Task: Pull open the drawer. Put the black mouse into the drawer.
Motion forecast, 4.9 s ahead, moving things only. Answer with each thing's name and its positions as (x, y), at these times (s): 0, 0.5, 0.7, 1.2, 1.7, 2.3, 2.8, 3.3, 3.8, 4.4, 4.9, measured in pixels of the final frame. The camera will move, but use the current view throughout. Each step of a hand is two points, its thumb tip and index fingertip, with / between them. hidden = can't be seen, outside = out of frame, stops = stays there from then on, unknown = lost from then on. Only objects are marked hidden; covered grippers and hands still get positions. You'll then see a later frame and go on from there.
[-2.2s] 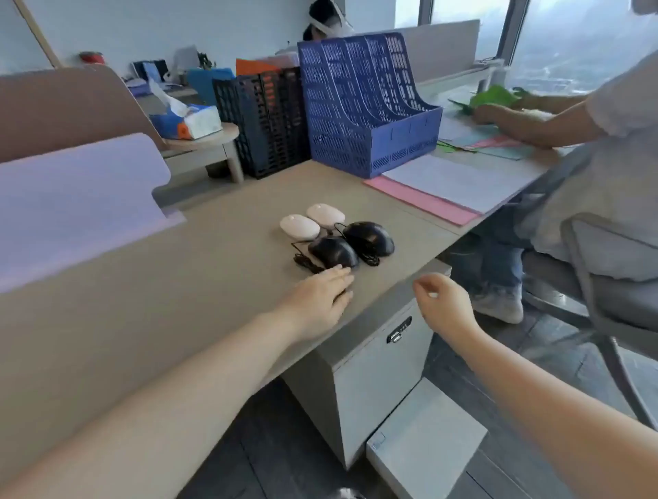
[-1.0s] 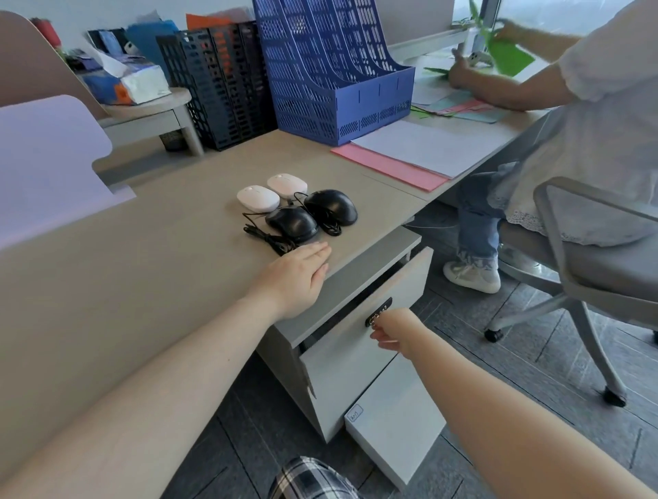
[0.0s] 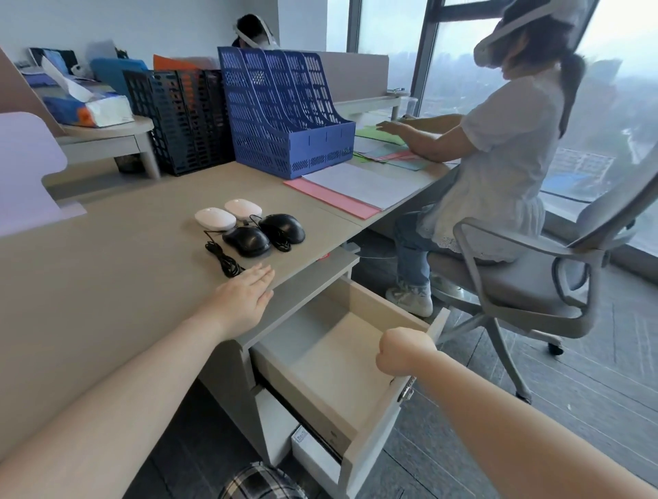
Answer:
black wired mouse: (247, 241) (247, 241) (247, 241) (247, 241) (259, 241) (289, 259) (354, 315) (328, 339) (324, 345) (324, 351) (317, 346)
black wired mouse: (282, 228) (282, 228) (282, 228) (282, 228) (275, 228) (309, 245) (371, 292) (342, 321) (336, 325) (336, 326) (343, 329)
left hand: (269, 288)/(272, 264) (271, 287)/(273, 267) (270, 280)/(274, 270) (258, 261)/(229, 234) (274, 251)/(256, 229) (295, 272)/(292, 239) (355, 331)/(349, 296) (314, 343)/(317, 330) (315, 351)/(316, 337) (329, 362)/(316, 342) (321, 313)/(322, 310)
right hand: (390, 356)/(398, 364) (407, 369)/(413, 394) (395, 353)/(400, 374) (320, 253)/(319, 252) (272, 242)/(273, 211) (312, 257)/(310, 231) (373, 307)/(370, 283) (344, 329)/(342, 311) (341, 339)/(337, 313) (339, 342)/(336, 315) (357, 294)/(353, 302)

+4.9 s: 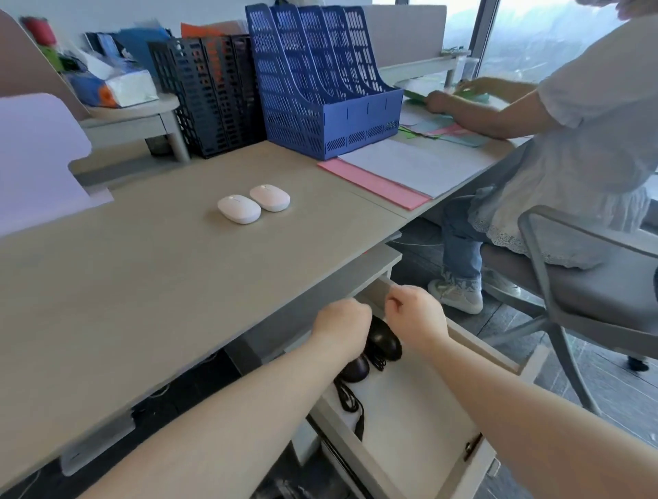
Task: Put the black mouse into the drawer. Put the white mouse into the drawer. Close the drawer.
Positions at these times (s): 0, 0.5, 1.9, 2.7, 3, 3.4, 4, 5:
beige drawer with combination lock: (416, 401) (416, 401) (416, 401) (416, 401) (416, 401) (416, 401) (407, 406) (348, 339)
white wireless mouse: (239, 209) (239, 209) (372, 293) (398, 404) (404, 412) (403, 415) (387, 413) hidden
white wireless mouse: (269, 198) (269, 198) (384, 261) (412, 379) (410, 385) (417, 387) (411, 383) hidden
left hand: (354, 322)/(355, 317) (276, 216)/(259, 201) (401, 307)/(354, 261) (424, 422)/(386, 368) (425, 431)/(389, 371) (429, 418)/(389, 361) (350, 279)/(335, 252) (308, 237)/(294, 222)
right hand: (398, 301)/(393, 310) (320, 219)/(321, 205) (377, 279)/(397, 267) (410, 390)/(425, 370) (413, 398)/(423, 373) (413, 372)/(421, 358) (493, 358)/(538, 348) (391, 297)/(387, 299)

